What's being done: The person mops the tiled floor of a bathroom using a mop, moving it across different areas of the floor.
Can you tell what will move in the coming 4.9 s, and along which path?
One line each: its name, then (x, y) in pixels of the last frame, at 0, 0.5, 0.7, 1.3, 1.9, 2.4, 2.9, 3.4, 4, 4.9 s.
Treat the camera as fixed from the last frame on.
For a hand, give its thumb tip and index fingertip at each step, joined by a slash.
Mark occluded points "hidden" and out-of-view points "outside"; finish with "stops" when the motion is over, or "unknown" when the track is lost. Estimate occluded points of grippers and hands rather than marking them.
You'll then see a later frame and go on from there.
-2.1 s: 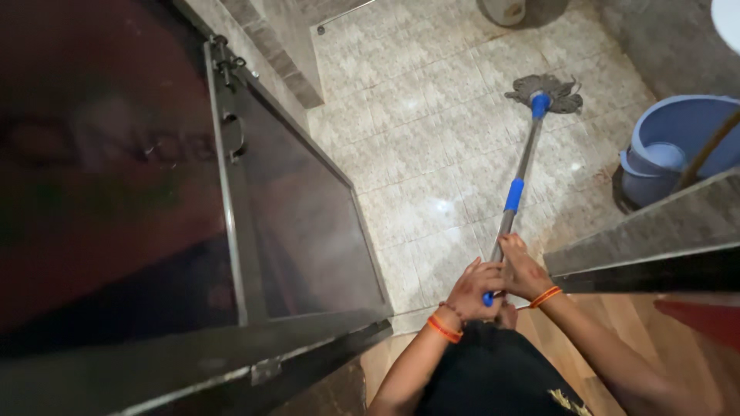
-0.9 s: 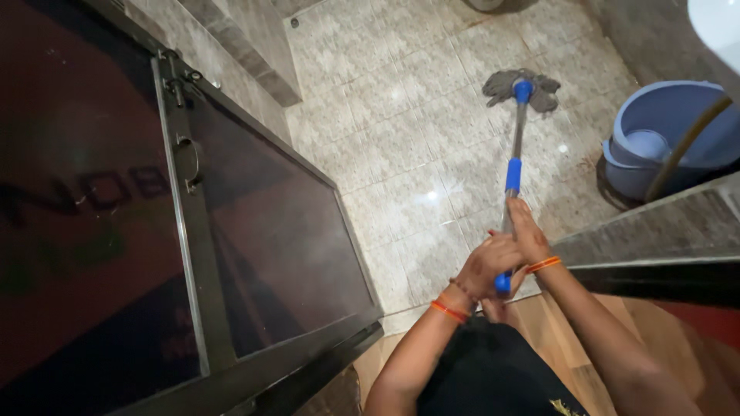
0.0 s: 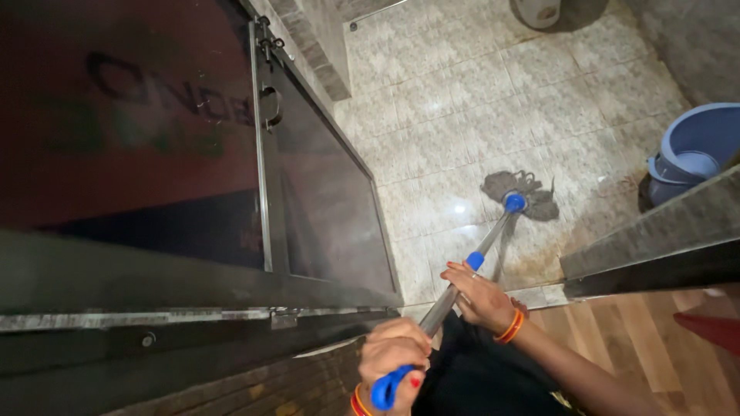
string mop with blue and steel handle: (475, 260) (522, 204) (548, 173) (524, 195) (506, 235) (561, 151) (528, 201) (481, 269) (550, 164) (478, 237)
left hand: (426, 373)/(422, 361) (525, 312)/(512, 310) (549, 260)/(543, 260) (512, 289)/(507, 281) (497, 339)/(482, 338) (561, 220)/(559, 217) (523, 293)/(516, 287) (458, 382)/(447, 375) (550, 247)/(546, 243) (448, 349)/(438, 343)
right hand: (458, 293)/(449, 275) (509, 247)/(502, 231) (537, 214)/(539, 190) (499, 269)/(500, 234) (466, 282)/(479, 284) (549, 211)/(558, 178) (501, 260)/(508, 229) (435, 313)/(435, 302) (524, 205)/(526, 194) (453, 264)/(445, 253)

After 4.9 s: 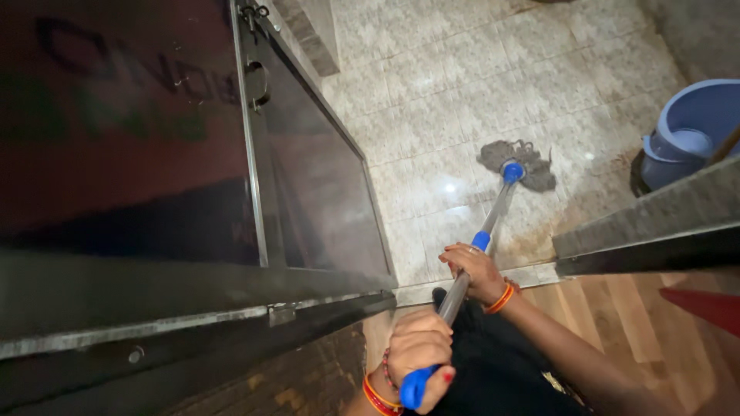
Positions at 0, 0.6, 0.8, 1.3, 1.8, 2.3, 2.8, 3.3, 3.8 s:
string mop with blue and steel handle: (481, 242) (572, 153) (596, 121) (579, 127) (525, 149) (539, 172) (567, 291) (545, 235) (511, 169)
left hand: (457, 369)/(446, 363) (604, 260)/(587, 258) (631, 196)/(618, 196) (578, 219)/(589, 202) (542, 210)/(540, 203) (535, 221)/(543, 217) (589, 346)/(595, 342) (564, 289)/(566, 286) (507, 213)/(519, 210)
right hand: (452, 264)/(444, 254) (553, 184)/(549, 173) (596, 180)/(593, 164) (555, 208)/(580, 169) (499, 239)/(484, 223) (524, 277)/(512, 260) outside (576, 385)/(555, 368) (514, 288)/(501, 276)

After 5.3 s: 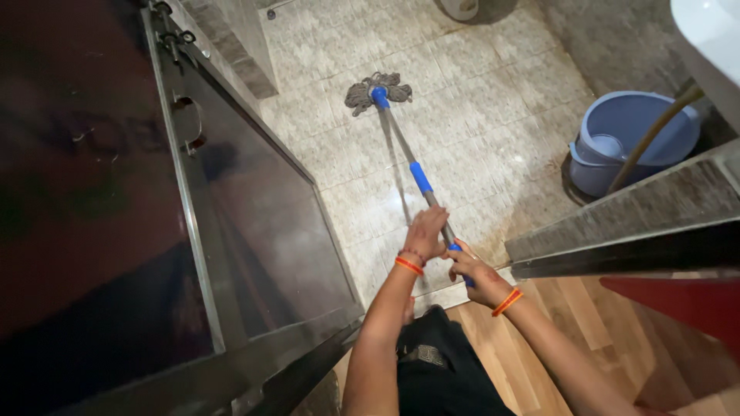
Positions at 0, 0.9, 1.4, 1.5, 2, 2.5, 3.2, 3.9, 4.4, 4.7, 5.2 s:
string mop with blue and steel handle: (421, 178) (446, 281) (436, 179) (435, 180) (451, 261) (461, 295) (431, 181) (458, 319) (443, 227) (432, 171) (446, 238)
left hand: (444, 247)/(446, 216) (517, 340)/(493, 343) (463, 248)/(462, 232) (462, 248)/(463, 232) (516, 334)/(505, 333) (541, 371)/(523, 369) (457, 241)/(460, 233) (542, 397)/(522, 390) (511, 299)/(488, 296) (470, 227)/(462, 227) (494, 312)/(490, 304)
right hand: (466, 281)/(457, 279) outside (478, 288)/(453, 276) (474, 284)/(450, 272) (507, 399)/(492, 386) outside (464, 282)/(448, 262) outside (488, 354)/(468, 353) (461, 272)/(446, 263) (484, 359)/(470, 351)

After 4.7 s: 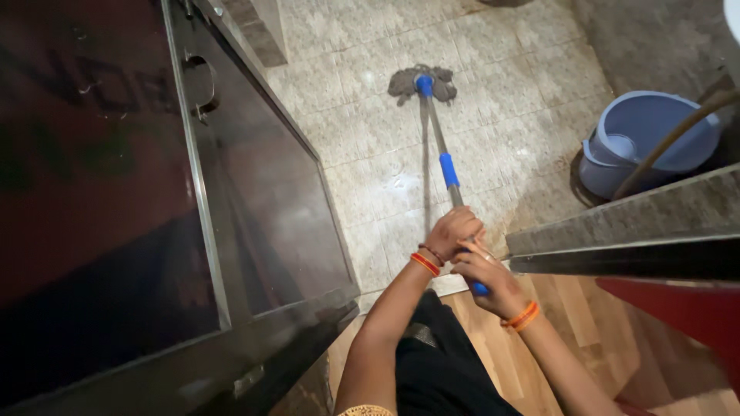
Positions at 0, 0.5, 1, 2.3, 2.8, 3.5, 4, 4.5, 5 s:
string mop with blue and steel handle: (449, 170) (460, 247) (489, 337) (480, 299) (477, 281) (459, 183) (487, 341) (470, 266) (451, 190)
left hand: (481, 232)/(473, 232) (501, 325)/(497, 317) (549, 398)/(545, 398) (530, 390)/(529, 369) (533, 359)/(516, 358) (476, 251)/(479, 244) outside (527, 348)/(509, 342) (463, 273)/(467, 264)
right hand: (470, 282)/(457, 273) (490, 377)/(477, 369) outside outside outside (481, 310)/(485, 297) outside outside (454, 304)/(460, 292)

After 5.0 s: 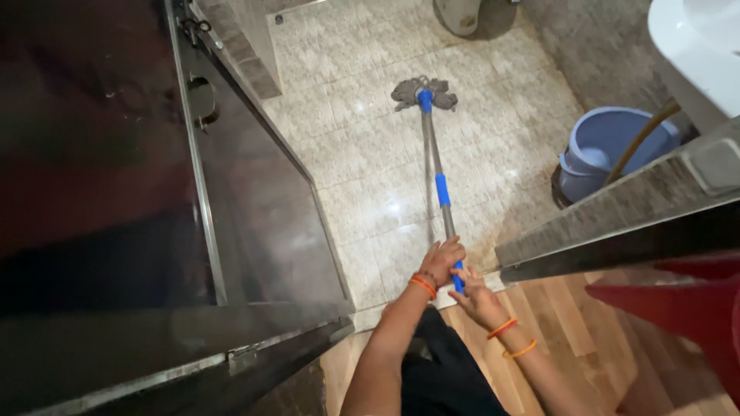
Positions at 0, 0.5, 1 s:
string mop with blue and steel handle: (443, 191) (472, 282) (465, 242)
left hand: (459, 268)/(462, 259) (524, 372)/(513, 356) (513, 313)/(500, 312)
right hand: (451, 296)/(457, 285) outside (496, 362)/(496, 373)

